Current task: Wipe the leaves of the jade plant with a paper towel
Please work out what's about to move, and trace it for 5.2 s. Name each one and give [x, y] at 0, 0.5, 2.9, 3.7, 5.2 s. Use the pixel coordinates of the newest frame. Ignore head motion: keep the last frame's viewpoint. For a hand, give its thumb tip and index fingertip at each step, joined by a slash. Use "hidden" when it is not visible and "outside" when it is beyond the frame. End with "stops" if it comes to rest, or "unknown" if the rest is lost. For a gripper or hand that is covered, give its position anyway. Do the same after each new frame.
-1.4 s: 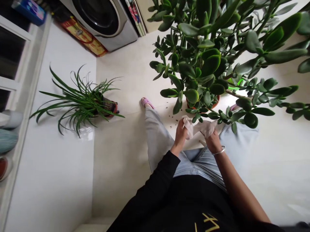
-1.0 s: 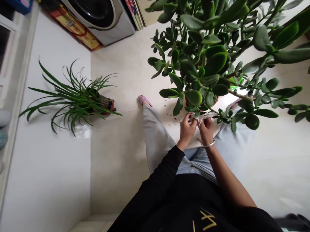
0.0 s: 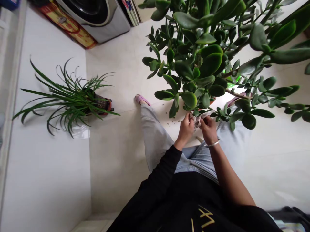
white paper towel: [197, 122] [197, 123] [194, 122] [194, 114] [184, 120]
left hand: [192, 118]/[195, 115] [189, 118]/[190, 121] [188, 112]/[187, 106] [199, 114]/[192, 113] [185, 121]/[180, 116]

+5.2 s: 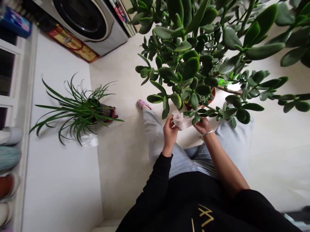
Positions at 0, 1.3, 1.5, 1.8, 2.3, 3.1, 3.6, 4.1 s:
white paper towel: [183, 121] [187, 120] [182, 118] [189, 112] [195, 110] [190, 112] [186, 111] hidden
left hand: [183, 121]/[178, 117] [185, 119]/[185, 121] [176, 114]/[175, 110] [190, 110]/[193, 102] [191, 113]/[198, 108] [187, 109]/[192, 108] [184, 107]/[184, 106] [191, 113]/[195, 104]

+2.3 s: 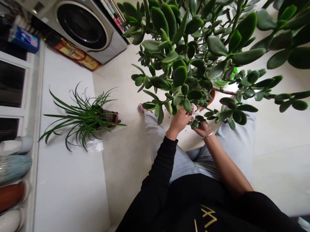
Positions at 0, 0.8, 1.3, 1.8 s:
white paper towel: [193, 112] [189, 114] [185, 114] hidden
left hand: [190, 116]/[196, 110] [185, 112]/[190, 110] [183, 110]/[183, 109] [191, 115]/[193, 106]

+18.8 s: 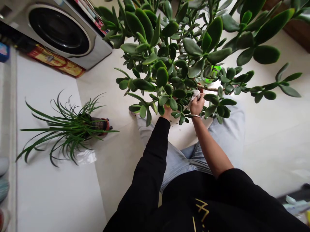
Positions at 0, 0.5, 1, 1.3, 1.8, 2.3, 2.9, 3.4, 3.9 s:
white paper towel: hidden [190, 102] [181, 121] [178, 127] [179, 141] [165, 128] [163, 135] [163, 134] [166, 135]

